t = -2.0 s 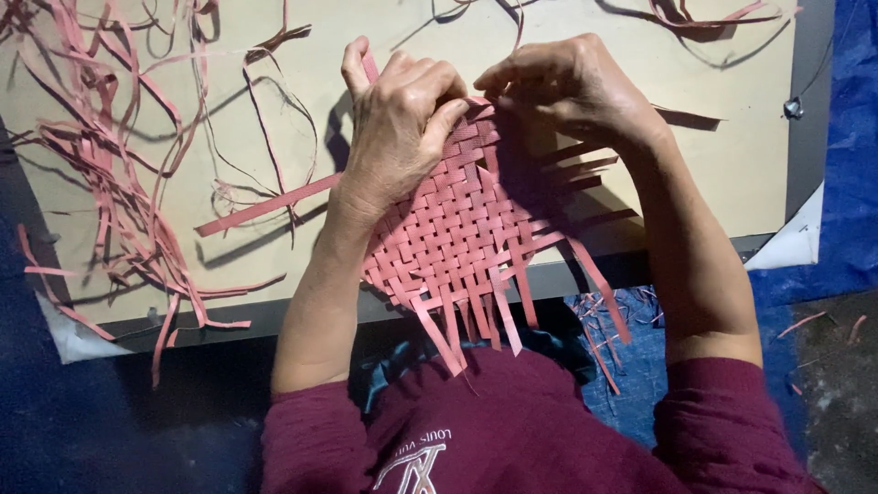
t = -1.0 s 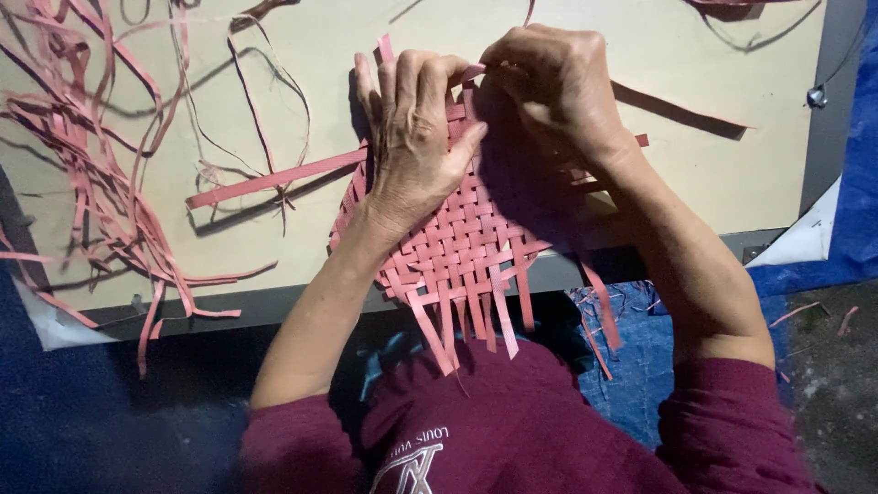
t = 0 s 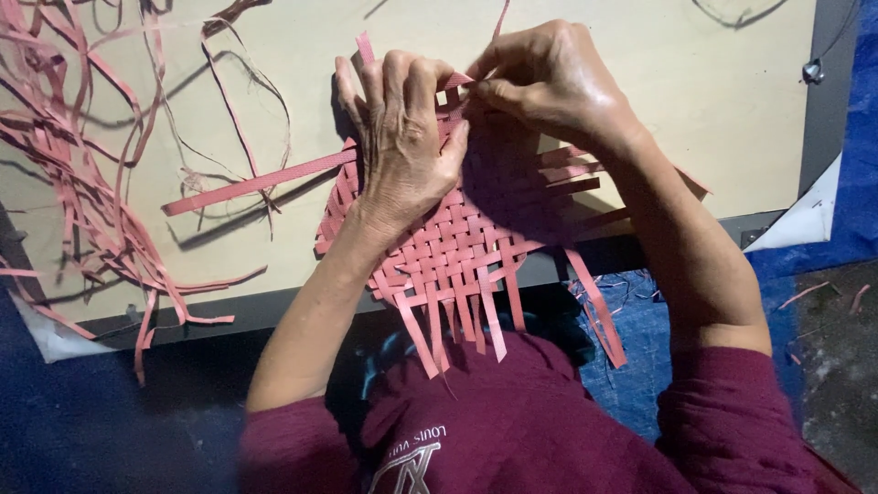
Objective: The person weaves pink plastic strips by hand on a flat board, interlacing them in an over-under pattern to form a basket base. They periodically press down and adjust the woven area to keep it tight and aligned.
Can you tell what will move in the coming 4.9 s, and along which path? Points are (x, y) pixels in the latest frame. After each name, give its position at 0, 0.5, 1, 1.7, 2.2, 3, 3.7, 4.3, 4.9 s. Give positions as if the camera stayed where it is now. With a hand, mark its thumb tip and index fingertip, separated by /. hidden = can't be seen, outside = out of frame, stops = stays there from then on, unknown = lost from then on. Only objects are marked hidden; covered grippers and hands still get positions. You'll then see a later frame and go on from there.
left hand: (457, 120)/(446, 75) (449, 128)/(436, 79) (467, 122)/(429, 91) (417, 99)/(432, 98) (416, 101)/(442, 101) (454, 104)/(445, 111) (473, 106)/(450, 103) (473, 114)/(448, 97) (481, 112)/(485, 71)
right hand: (466, 89)/(466, 86) (454, 56)/(466, 59) (460, 51)/(468, 57) (507, 74)/(501, 73) (493, 64)/(486, 77) (486, 78)/(482, 82) (497, 88)/(493, 88) (468, 83)/(487, 91) (521, 81)/(518, 80)

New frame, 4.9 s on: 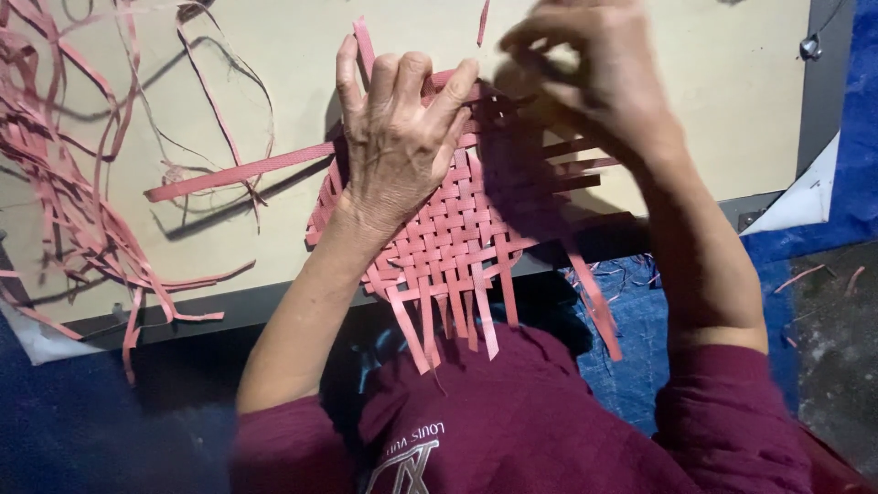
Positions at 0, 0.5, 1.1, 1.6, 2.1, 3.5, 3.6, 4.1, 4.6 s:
left hand: (466, 97)/(468, 53) (469, 106)/(470, 55) (422, 102)/(448, 70) (454, 83)/(461, 78) (456, 104)/(465, 86) (447, 84)/(459, 79) (448, 84)/(463, 76) (467, 93)/(466, 84) (457, 114)/(466, 84)
right hand: (506, 63)/(502, 62) (532, 155)/(492, 110) (499, 170)/(476, 123) (502, 189)/(487, 122) (494, 179)/(487, 119) (488, 85)/(503, 45) (500, 92)/(502, 38) (521, 116)/(505, 88) (553, 127)/(543, 100)

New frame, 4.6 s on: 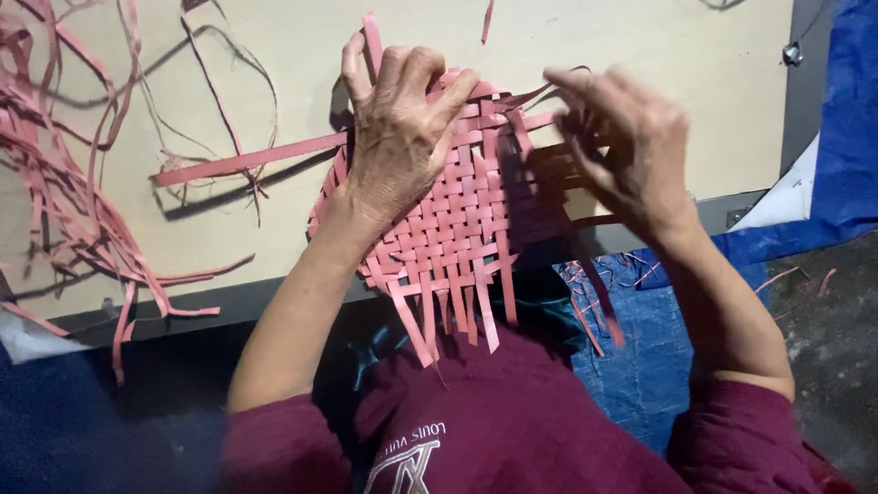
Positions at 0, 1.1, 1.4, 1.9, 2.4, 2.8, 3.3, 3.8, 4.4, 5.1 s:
pink woven basket base: (432, 188) (434, 184) (435, 183) (435, 182) (433, 185) (424, 184) (421, 180) (404, 193) (404, 203) (400, 146)
left hand: (456, 102)/(466, 70) (476, 88)/(476, 70) (479, 91)/(477, 67) (478, 86)/(474, 63) (470, 86)/(473, 65) (481, 92)/(471, 74) (448, 99)/(471, 59) (333, 66)/(329, 44) (359, 99)/(367, 119) (334, 24)/(338, 34)
right hand: (552, 113)/(543, 86) (581, 285)/(581, 236) (571, 280)/(565, 230) (534, 282)/(543, 246) (526, 256)/(537, 199) (505, 261)/(519, 207) (536, 221)/(527, 193) (513, 86)/(496, 75) (452, 88)/(486, 123) (473, 4)/(461, 23)

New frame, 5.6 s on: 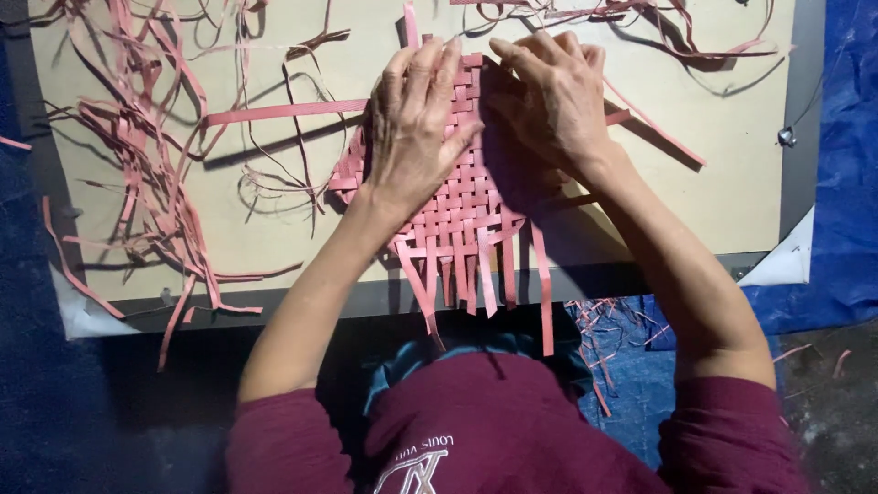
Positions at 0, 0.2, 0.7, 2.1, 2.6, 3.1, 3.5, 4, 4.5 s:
pink woven basket base: (447, 151) (449, 150) (454, 150) (453, 150) (448, 152) (447, 155) (441, 151) (443, 107) (439, 104)
left hand: (477, 117)/(454, 43) (492, 126)/(450, 46) (494, 127)/(445, 48) (498, 132)/(437, 37) (376, 65)/(351, 16) (412, 52)/(408, 27) (411, 27)/(407, 41) outside/(385, 12) outside
right hand: (493, 89)/(495, 45) (495, 88)/(494, 52) (492, 85)/(494, 63) (496, 92)/(485, 49) (499, 101)/(494, 39) (497, 90)/(487, 52) (500, 72)/(476, 37) (539, 60)/(555, 6) (476, 124)/(468, 78)

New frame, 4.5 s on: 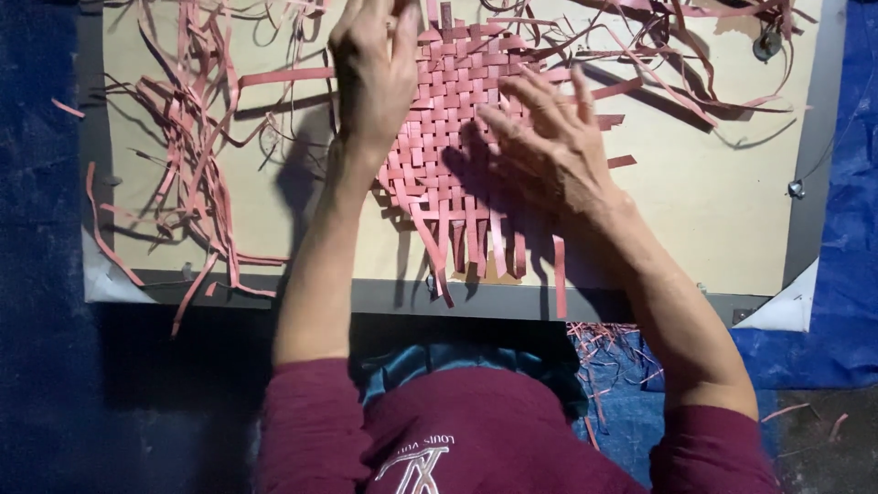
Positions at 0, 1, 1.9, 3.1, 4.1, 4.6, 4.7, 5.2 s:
left hand: (400, 14)/outside (408, 253)/(389, 227) (451, 266)/(439, 240) (462, 258)/(475, 212) (459, 240)/(475, 208) (455, 235)/(476, 215) (460, 253)/(470, 213) (447, 234)/(465, 226)
right hand: (491, 146)/(488, 104) (478, 152)/(461, 102) (477, 153)/(460, 102) stops

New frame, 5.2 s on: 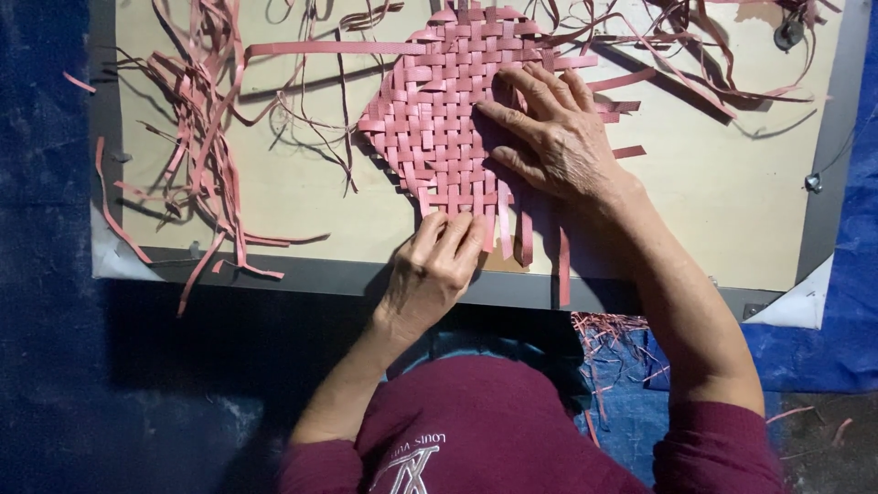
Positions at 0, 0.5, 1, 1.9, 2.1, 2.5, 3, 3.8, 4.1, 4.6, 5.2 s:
pink woven basket base: (468, 113) (469, 120) (469, 119) (464, 115) (465, 114) (465, 114) (465, 115) (466, 114) (467, 117) (465, 119) (492, 120)
left hand: (459, 227)/(477, 220) (456, 227)/(480, 227) (467, 235)/(475, 232) (462, 254)/(448, 224) (454, 244)/(449, 232) (430, 241)/(450, 238) (451, 250)/(451, 242) (443, 265)/(455, 243) (446, 267)/(455, 245) (467, 299)/(456, 244) (523, 193)/(534, 164)
right hand: (491, 152)/(477, 97) (501, 129)/(486, 86) (464, 96)/(462, 38) (462, 91)/(459, 38) (463, 90)/(460, 37) (463, 91)/(459, 36) (463, 90)/(457, 39) (463, 89)/(457, 37) (505, 52)/(511, 13) unknown

